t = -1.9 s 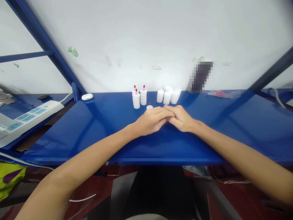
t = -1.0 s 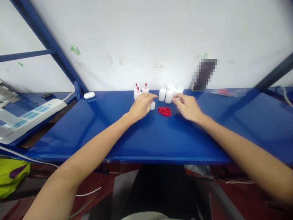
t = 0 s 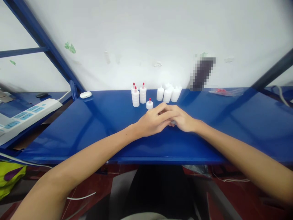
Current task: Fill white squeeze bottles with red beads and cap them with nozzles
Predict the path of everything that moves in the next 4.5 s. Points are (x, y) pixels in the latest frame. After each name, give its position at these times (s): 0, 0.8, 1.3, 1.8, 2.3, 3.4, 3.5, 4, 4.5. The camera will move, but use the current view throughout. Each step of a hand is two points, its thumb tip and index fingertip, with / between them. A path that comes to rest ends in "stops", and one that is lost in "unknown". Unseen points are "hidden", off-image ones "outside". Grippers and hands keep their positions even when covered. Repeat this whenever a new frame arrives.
white nozzle cap with red tip: (150, 105) (150, 105) (150, 105) (150, 105) (150, 106) (144, 112) (144, 112) (143, 108) (143, 105)
white nozzle cap with red tip: (173, 122) (171, 119) (149, 100) (152, 99) hidden (153, 108) (151, 109) (148, 102) (148, 102)
left hand: (170, 118)/(179, 116) (166, 113)/(177, 110) (147, 95)/(148, 91) (149, 95)/(152, 93) (151, 98)/(154, 97) (138, 111)/(139, 109) (140, 113)/(141, 109) (141, 111)/(138, 113) (141, 108)/(138, 113)
right hand: (166, 118)/(163, 120) (164, 110)/(159, 111) (169, 102)/(164, 101) (176, 103)/(169, 101) (173, 102)/(169, 102) (152, 113)/(151, 104) (151, 112)/(151, 106) (148, 104)/(148, 102) (147, 105)/(149, 103)

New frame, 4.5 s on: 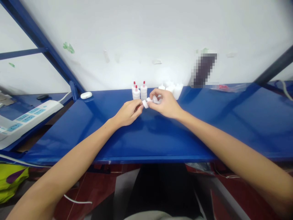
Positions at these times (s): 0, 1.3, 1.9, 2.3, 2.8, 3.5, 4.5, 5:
white nozzle cap with red tip: (145, 104) (143, 113) (151, 102) stops
left hand: (143, 107)/(140, 112) (145, 107)/(141, 108) (148, 117)/(147, 113) (152, 112)/(146, 117) (158, 108)/(156, 113) (159, 111)/(162, 110) (160, 103)/(161, 102) (158, 100)/(158, 99)
right hand: (148, 104)/(151, 102) (160, 99)/(160, 101) (167, 92)/(170, 100) (172, 88)/(174, 96) (171, 85)/(170, 95) (165, 93)/(166, 101) (162, 92)/(165, 102) (160, 91)/(162, 106)

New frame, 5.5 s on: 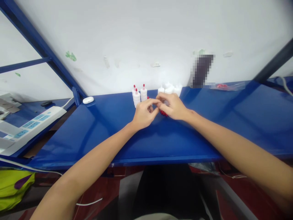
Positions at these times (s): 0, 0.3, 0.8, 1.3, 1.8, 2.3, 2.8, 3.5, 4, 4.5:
white nozzle cap with red tip: (157, 98) (155, 97) (151, 94) (149, 98) (150, 100) hidden hidden hidden hidden hidden
left hand: (158, 107)/(161, 105) (159, 105)/(161, 103) (147, 94)/(147, 91) (146, 96)/(147, 92) (147, 96)/(148, 91) (159, 101)/(161, 101) (155, 100)/(160, 101) (154, 102)/(160, 99) (154, 103)/(162, 100) (155, 101)/(156, 95)
right hand: (159, 105)/(158, 105) (157, 103)/(157, 104) (158, 96)/(156, 95) (163, 97)/(160, 102) (156, 97)/(152, 96) (157, 102)/(151, 98) (156, 100)/(154, 100) (155, 101)/(153, 98) (155, 103)/(149, 95) (152, 95)/(152, 95)

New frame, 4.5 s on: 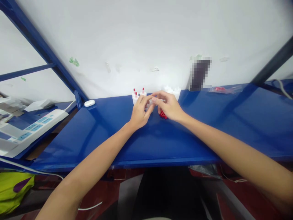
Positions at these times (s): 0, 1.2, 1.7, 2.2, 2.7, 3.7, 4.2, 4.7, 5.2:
stack of white nozzle caps: hidden (176, 95) (174, 97) (172, 100) (168, 98) (166, 99) stops
left hand: (154, 104)/(155, 99) (150, 102)/(148, 97) (158, 112)/(160, 111) (159, 115)/(163, 112) (157, 112)/(158, 114) (157, 115)/(162, 113) (158, 116)/(159, 116) (159, 117)/(160, 116) (158, 116)/(162, 114)
right hand: (151, 98)/(151, 98) (175, 92)/(174, 89) (174, 92)/(175, 93) (169, 96)/(168, 96) (163, 99)/(163, 99) (162, 100)/(161, 103) stops

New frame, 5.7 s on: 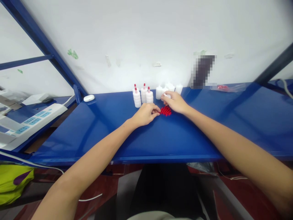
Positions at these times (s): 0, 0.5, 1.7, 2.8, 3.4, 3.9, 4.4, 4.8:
stack of white nozzle caps: (167, 97) (167, 97) (171, 93) hidden hidden (163, 98) (164, 103) hidden
left hand: (158, 114)/(161, 113) (160, 114)/(161, 114) (161, 118)/(164, 121) (158, 102)/(161, 102) (158, 102)/(160, 102) (149, 105)/(153, 105) (156, 103)/(162, 100) (158, 105)/(165, 103)
right hand: (162, 98)/(162, 101) (161, 98)/(161, 101) (166, 95)/(166, 98) (157, 100)/(162, 106) (154, 100)/(157, 105) (160, 95)/(161, 100) (160, 99)/(157, 103) (157, 104)/(158, 106)

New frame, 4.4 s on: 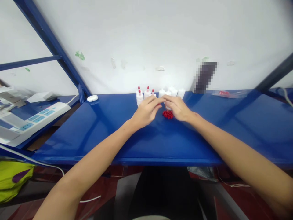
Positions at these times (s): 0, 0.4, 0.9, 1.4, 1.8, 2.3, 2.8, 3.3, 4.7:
stack of white nozzle caps: (168, 106) hidden hidden hidden hidden (163, 99) (163, 99) (163, 100) hidden
white nozzle cap with red tip: hidden hidden hidden hidden hidden (160, 99) (154, 104) hidden hidden
left hand: (159, 106)/(166, 103) (161, 108)/(169, 106) (162, 108)/(169, 106) (163, 107)/(166, 105) (161, 105)/(164, 104) (157, 102)/(159, 100) (151, 102)/(155, 100) (157, 103)/(160, 103) (161, 110)/(166, 106)
right hand: (163, 102)/(160, 105) (160, 107)/(161, 109) (163, 107)/(163, 111) (161, 106)/(158, 102) (158, 105)/(155, 96) (160, 102)/(157, 96) (160, 103)/(158, 99) (164, 102)/(157, 100) (164, 107)/(154, 106)

